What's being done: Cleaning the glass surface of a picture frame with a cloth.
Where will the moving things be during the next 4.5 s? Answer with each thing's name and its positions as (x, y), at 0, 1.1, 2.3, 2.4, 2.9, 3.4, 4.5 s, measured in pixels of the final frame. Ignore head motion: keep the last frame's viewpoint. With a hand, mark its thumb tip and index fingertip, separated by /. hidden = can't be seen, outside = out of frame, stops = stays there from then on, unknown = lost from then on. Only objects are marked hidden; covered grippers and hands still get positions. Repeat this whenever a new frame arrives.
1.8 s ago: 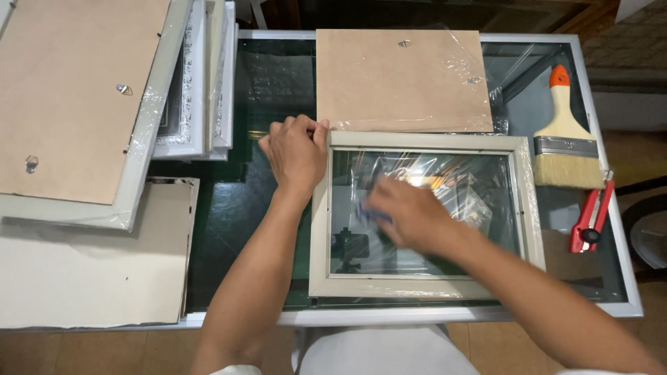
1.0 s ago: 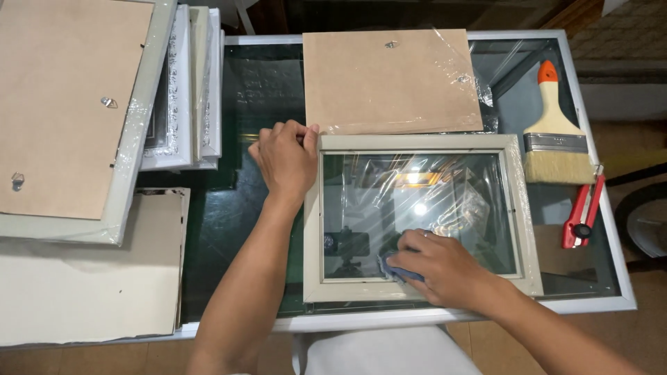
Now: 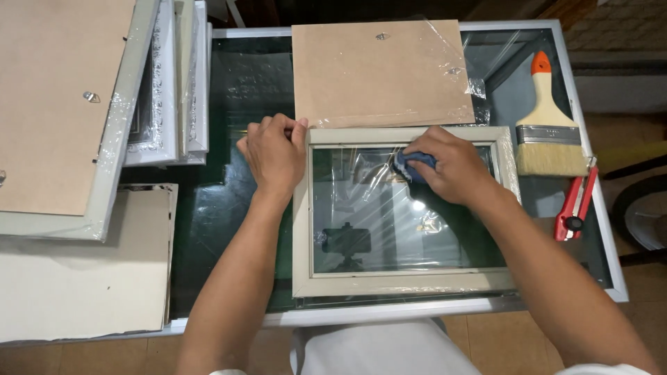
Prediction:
blue denim cloth: (416, 166) (461, 245) (325, 238) (348, 233) (392, 198) (447, 182) (467, 165)
right hand: (408, 163)/(406, 154) (459, 245)/(448, 234) (327, 237)/(321, 228) (356, 240)/(343, 221) (386, 203)/(390, 194) (446, 185)/(452, 176) (461, 168)/(477, 158)

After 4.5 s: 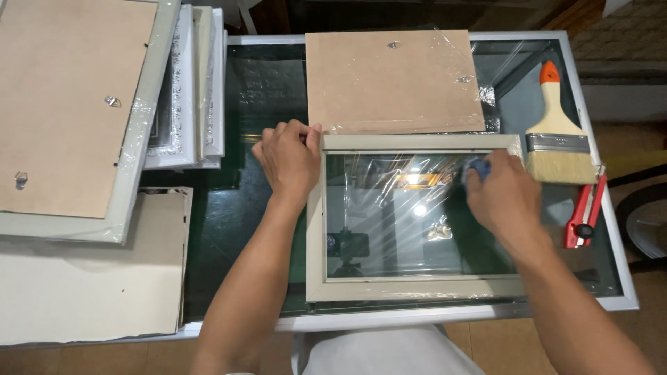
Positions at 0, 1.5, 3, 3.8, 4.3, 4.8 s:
blue denim cloth: (478, 171) (344, 230) (422, 177) (416, 179) (346, 171) (426, 196)
left hand: (316, 128)/(310, 139) (317, 128)/(310, 138) (408, 183)/(381, 150) (422, 194)/(399, 152) (339, 174)/(340, 142) (424, 181)/(418, 174)
right hand: (473, 173)/(488, 163) (355, 233)/(341, 223) (418, 187)/(426, 176) (413, 207)/(412, 189) (486, 181)/(486, 144) (518, 120)/(493, 120)

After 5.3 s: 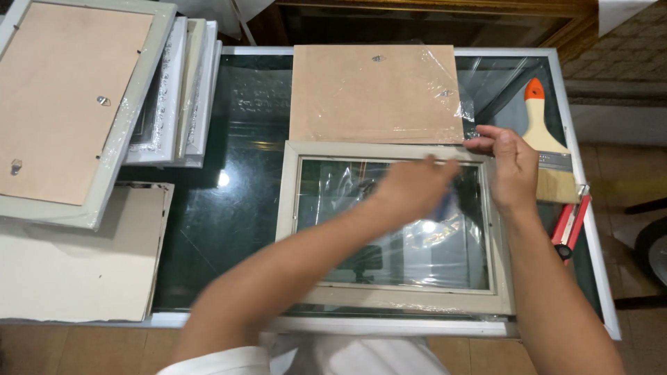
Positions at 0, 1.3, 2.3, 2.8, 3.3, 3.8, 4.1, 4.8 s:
blue denim cloth: (442, 204) (330, 198) (387, 209) (426, 258) (383, 266) (401, 269) (482, 279) (416, 232)
left hand: (438, 186)/(449, 165) (331, 192)/(322, 174) (391, 223)/(385, 192) (431, 253)/(427, 227) (381, 267)/(387, 243) (399, 268)/(402, 247) (476, 261)/(486, 244) (423, 228)/(414, 212)
right hand: (508, 131)/(477, 128) (507, 132)/(479, 134) (489, 136)/(475, 135) (483, 139)/(471, 137) (479, 139)/(469, 139) stops

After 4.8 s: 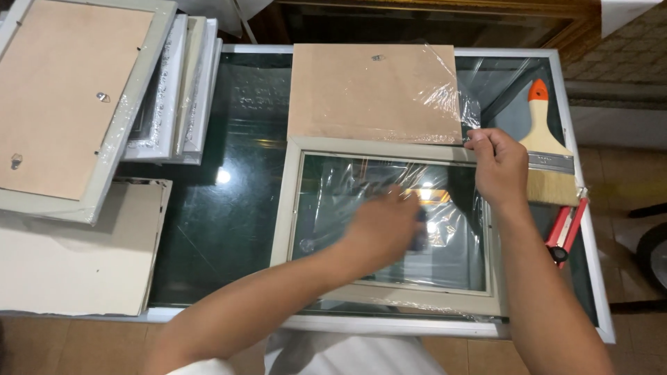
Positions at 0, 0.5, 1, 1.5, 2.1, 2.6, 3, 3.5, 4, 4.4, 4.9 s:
blue denim cloth: (415, 231) (383, 220) (432, 220) (339, 199) (454, 209) (342, 181) (464, 194) (468, 218) (446, 214) (423, 267) (385, 233)
left hand: (421, 228)/(412, 211) (380, 218)/(376, 198) (431, 212)/(427, 204) (333, 200)/(321, 182) (452, 198)/(452, 183) (338, 178)/(328, 154) (459, 165)/(459, 161) (461, 191)/(467, 184) (431, 201)/(445, 185) (413, 258)/(426, 238) (380, 227)/(387, 209)
right hand: (479, 136)/(465, 140) (481, 139)/(465, 138) (476, 135)/(460, 138) (474, 135)/(459, 137) (490, 133)/(466, 131) (491, 131)/(467, 129) (505, 125)/(475, 126) (506, 126)/(476, 135) (491, 130)/(465, 130) (486, 132)/(460, 135) (483, 131)/(461, 133)

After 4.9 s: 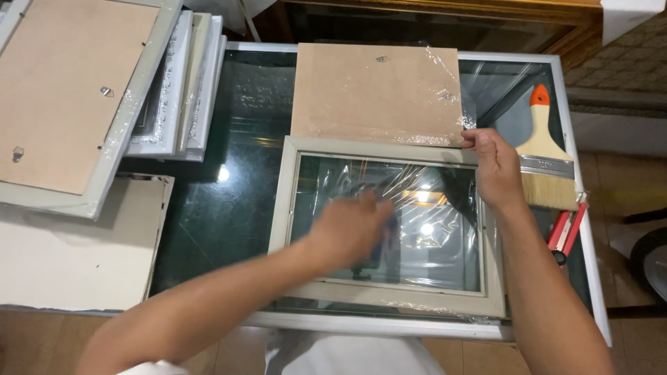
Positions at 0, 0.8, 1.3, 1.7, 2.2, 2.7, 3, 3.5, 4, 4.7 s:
blue denim cloth: (384, 233) (339, 229) (371, 245) (322, 213) (475, 279) (329, 251) (474, 276) (330, 245) (454, 249) (464, 214)
left hand: (379, 227)/(386, 209) (330, 225)/(339, 205) (369, 243)/(363, 228) (326, 214)/(315, 194) (472, 259)/(476, 247) (330, 252)/(328, 227) (473, 260)/(474, 247) (334, 245)/(325, 222) (450, 244)/(453, 223) (459, 202)/(459, 182)
right hand: (484, 133)/(461, 135) (477, 135)/(463, 136) (475, 135)/(460, 134) (472, 136)/(458, 137) (471, 137)/(459, 139) (471, 136)/(460, 137) (473, 136)/(461, 138) (468, 140)/(460, 139) (469, 139)/(461, 138) (490, 131)/(464, 134)

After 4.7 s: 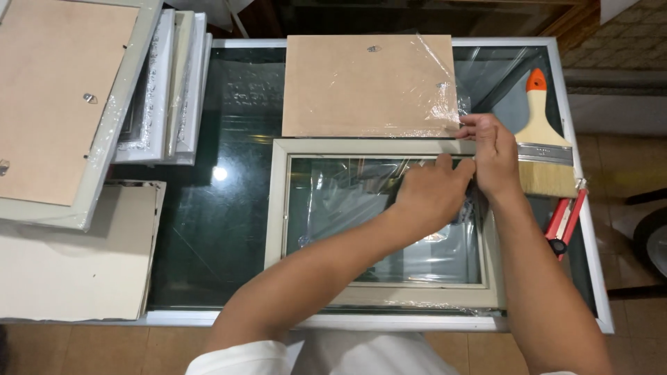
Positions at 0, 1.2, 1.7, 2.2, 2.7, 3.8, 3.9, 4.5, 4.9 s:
blue denim cloth: (463, 204) (334, 191) (465, 196) (331, 196) (432, 200) (473, 252) (467, 205) (468, 192) (432, 174)
left hand: (457, 193)/(457, 172) (337, 194)/(328, 171) (463, 182)/(463, 168) (330, 198)/(319, 177) (435, 198)/(434, 176) (462, 248)/(470, 223) (460, 200)/(463, 177) (461, 163)/(461, 159) (430, 172)/(423, 147)
right hand: (487, 119)/(461, 122) (499, 116)/(471, 116) (491, 117)/(459, 128) (480, 131)/(459, 132) (475, 136)/(457, 138) (481, 130)/(456, 135) (486, 128)/(459, 132) (493, 121)/(463, 128) (490, 123)/(462, 130)

